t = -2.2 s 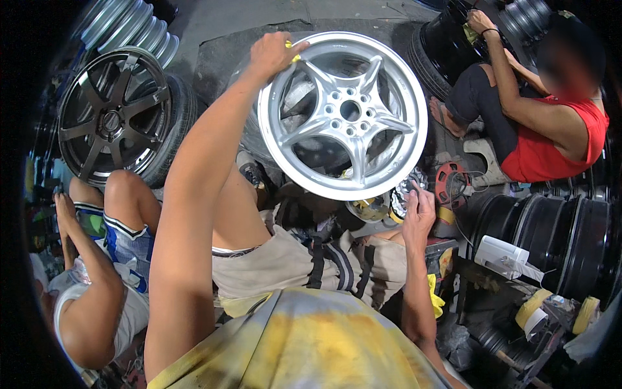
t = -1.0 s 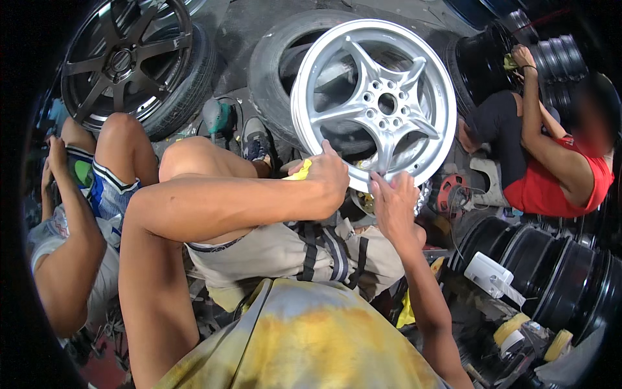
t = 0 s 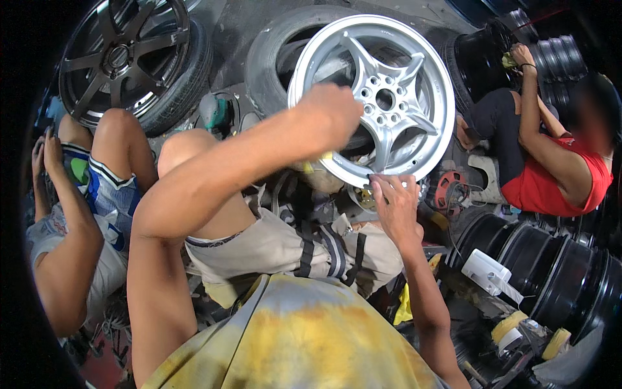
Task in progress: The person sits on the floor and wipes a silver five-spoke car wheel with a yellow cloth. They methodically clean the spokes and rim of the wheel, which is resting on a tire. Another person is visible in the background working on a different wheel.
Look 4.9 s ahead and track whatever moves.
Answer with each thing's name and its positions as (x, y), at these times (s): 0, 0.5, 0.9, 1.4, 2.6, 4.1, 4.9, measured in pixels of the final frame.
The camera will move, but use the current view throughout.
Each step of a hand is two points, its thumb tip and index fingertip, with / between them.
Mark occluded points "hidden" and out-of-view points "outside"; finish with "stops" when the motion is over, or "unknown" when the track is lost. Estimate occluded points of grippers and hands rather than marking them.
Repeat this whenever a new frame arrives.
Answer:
yellow cloth: (317, 159) (306, 113) (294, 101) (288, 90) (290, 85) (388, 179) (341, 169)
small gray sandpaper piece: (375, 179) (364, 171) (366, 163) (338, 157) (315, 142) (429, 201) (366, 164)
left hand: (336, 126)/(336, 125) (321, 71)/(319, 63) (307, 63)/(307, 54) (303, 56)/(303, 48) (323, 59)/(311, 48) (367, 200)/(376, 186) (328, 169)/(334, 161)
right hand: (371, 184)/(372, 178) (365, 176)/(365, 171) (359, 165)/(363, 168) (335, 162)/(331, 151) (315, 160)/(314, 145) (424, 206)/(428, 196) (365, 168)/(369, 166)

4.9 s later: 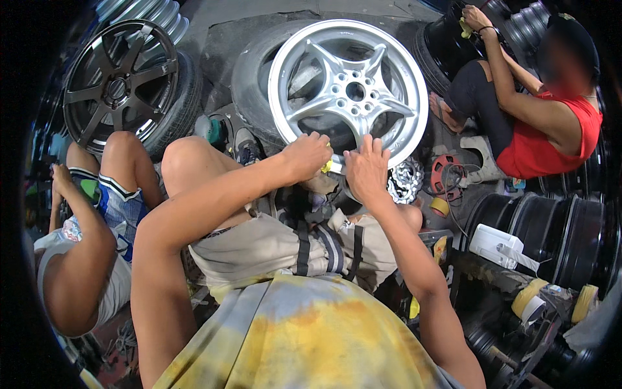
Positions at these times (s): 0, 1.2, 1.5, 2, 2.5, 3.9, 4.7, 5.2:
yellow cloth: (327, 163) (334, 156) hidden hidden hidden (308, 156) (302, 152) hidden
small gray sandpaper piece: (350, 155) (382, 155) (384, 153) (377, 158) (406, 121) (381, 164) (373, 161) (373, 163)
left hand: (315, 165)/(319, 157) (320, 156)/(322, 153) (323, 165)/(322, 164) (324, 167)/(325, 165) (324, 168)/(325, 165) (326, 175)/(332, 166) (323, 169)/(324, 167) (332, 176)/(334, 174)
right hand: (348, 157)/(353, 156) (383, 160)/(381, 156) (386, 160)/(384, 155) (385, 156)/(386, 150) (402, 137)/(402, 133) (392, 165)/(391, 162) (374, 167)/(374, 163) (378, 170)/(377, 165)

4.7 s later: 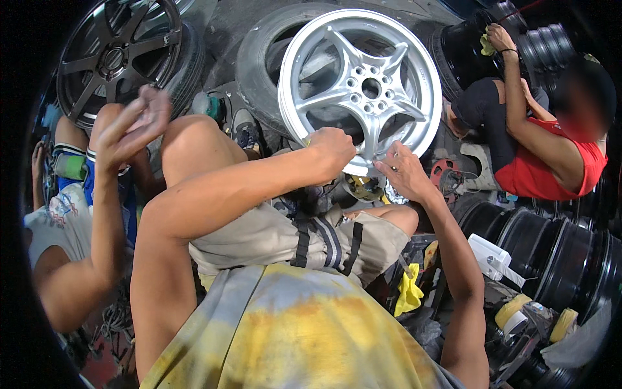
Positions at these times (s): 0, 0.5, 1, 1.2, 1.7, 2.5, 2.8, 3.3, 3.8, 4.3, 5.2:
yellow cloth: (308, 143) hidden hidden hidden hidden (359, 177) (363, 178) (389, 156) (426, 137) (344, 134) (264, 52)
small gray sandpaper piece: (379, 160) (379, 163) (378, 164) (372, 168) (361, 155) (394, 164) (382, 167) (403, 152) (426, 204) (392, 170) (437, 134)
left hand: (328, 163)/(329, 161) (336, 172)/(338, 170) (336, 172)/(340, 170) (336, 171)/(340, 169) (335, 167)/(337, 164) (344, 183)/(361, 167) (346, 187)/(371, 171) (385, 181)/(392, 162) (425, 155)/(426, 129) (349, 133)/(356, 128) (282, 40)/(265, 38)
right hand: (380, 167)/(380, 162) (384, 171)/(383, 165) (380, 173)/(379, 167) (371, 176)/(369, 168) (364, 167)/(359, 152) (389, 170)/(389, 166) (387, 172)/(388, 167) (407, 156)/(407, 157) (433, 204)/(427, 201) (394, 178)/(399, 166) (431, 144)/(437, 136)

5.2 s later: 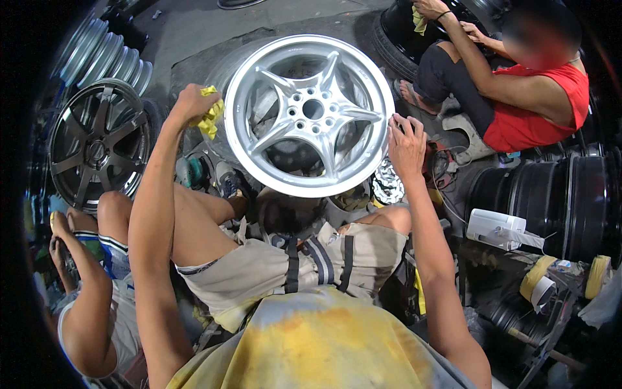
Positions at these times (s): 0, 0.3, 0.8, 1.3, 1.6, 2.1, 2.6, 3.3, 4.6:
yellow cloth: (210, 112) (194, 125) (200, 152) (228, 165) (225, 142) (232, 84) (233, 98) (226, 110) (216, 110)
small gray sandpaper piece: (394, 123) (353, 184) (368, 170) (398, 129) (390, 145) (340, 187) (305, 185) (269, 171) (365, 158)
left hand: (219, 97)/(207, 99) (203, 108)/(205, 109) (237, 132)/(213, 145) (248, 139)/(237, 147) (246, 113)/(234, 116) (251, 63)/(235, 64) (253, 68)/(241, 72) (253, 73)/(244, 77) (240, 81)/(228, 77)
right hand: (391, 135)/(394, 124) (358, 189)/(360, 177) (366, 175)/(368, 163) (406, 123)/(397, 125) (391, 139)/(391, 144) (346, 194)/(342, 183) (308, 200)/(298, 187) (275, 185)/(271, 174) (369, 166)/(368, 156)

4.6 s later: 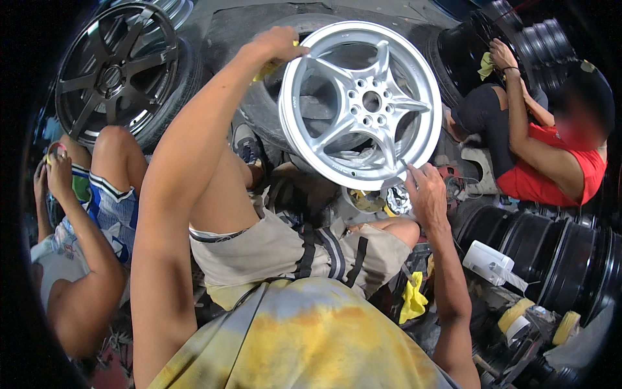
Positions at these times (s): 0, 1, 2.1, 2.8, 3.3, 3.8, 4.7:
yellow cloth: (270, 68) (329, 185) (323, 200) (325, 201) (311, 175) (304, 171) (320, 195)
small gray sandpaper piece: (406, 169) (380, 164) (332, 160) (343, 175) (399, 178) (409, 175) hidden
left hand: (309, 48)/(294, 40) (343, 207)/(350, 187) (326, 235)/(336, 224) (330, 229)/(337, 225) (328, 198)/(334, 187) (322, 187)/(323, 177) (342, 217)/(359, 192)
right hand: (408, 178)/(409, 168) (377, 165)/(387, 171) (336, 164)/(334, 160) (351, 176)/(349, 173) (396, 185)/(400, 180) (402, 179)/(404, 176) (422, 161)/(426, 152)

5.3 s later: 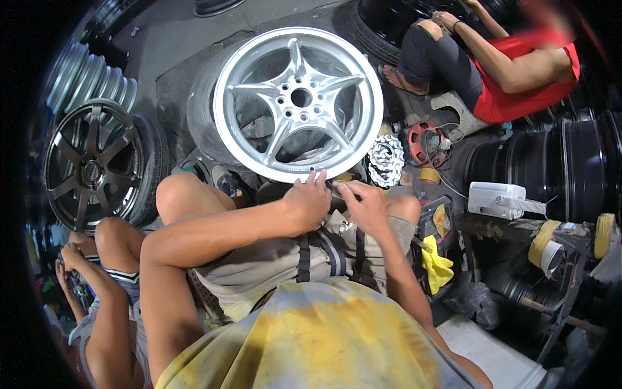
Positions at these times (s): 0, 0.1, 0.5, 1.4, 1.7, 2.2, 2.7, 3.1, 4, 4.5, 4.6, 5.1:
yellow cloth: (309, 194) (312, 193) (159, 232) (219, 179) (309, 166) (359, 135) (252, 148) (223, 121) (217, 87) (248, 179) (261, 202) (311, 182)
small gray sandpaper piece: (336, 186) (359, 181) (338, 177) (345, 170) (342, 169) (348, 167) (353, 166) (353, 166) (352, 169) (334, 189) (329, 193) hidden
left hand: (311, 211)/(320, 189) (297, 206)/(314, 185) (150, 231)/(142, 212) (227, 177)/(212, 157) (314, 195)/(319, 170) (368, 159)/(373, 135) (249, 157)/(251, 147) (236, 114)/(220, 107) (234, 77)/(220, 83) (258, 146)/(255, 170) (279, 180)/(268, 199) (321, 176)/(309, 177)
right hand: (348, 182)/(344, 178) (368, 180)/(360, 181) (337, 179)/(340, 174) (343, 173)/(346, 165) (338, 175)/(343, 170) (340, 180)/(343, 172) (348, 168)/(349, 165) (368, 156)/(361, 158) (352, 170)/(351, 165) (326, 191)/(330, 186) (321, 197)/(324, 191) (317, 193)/(307, 183)

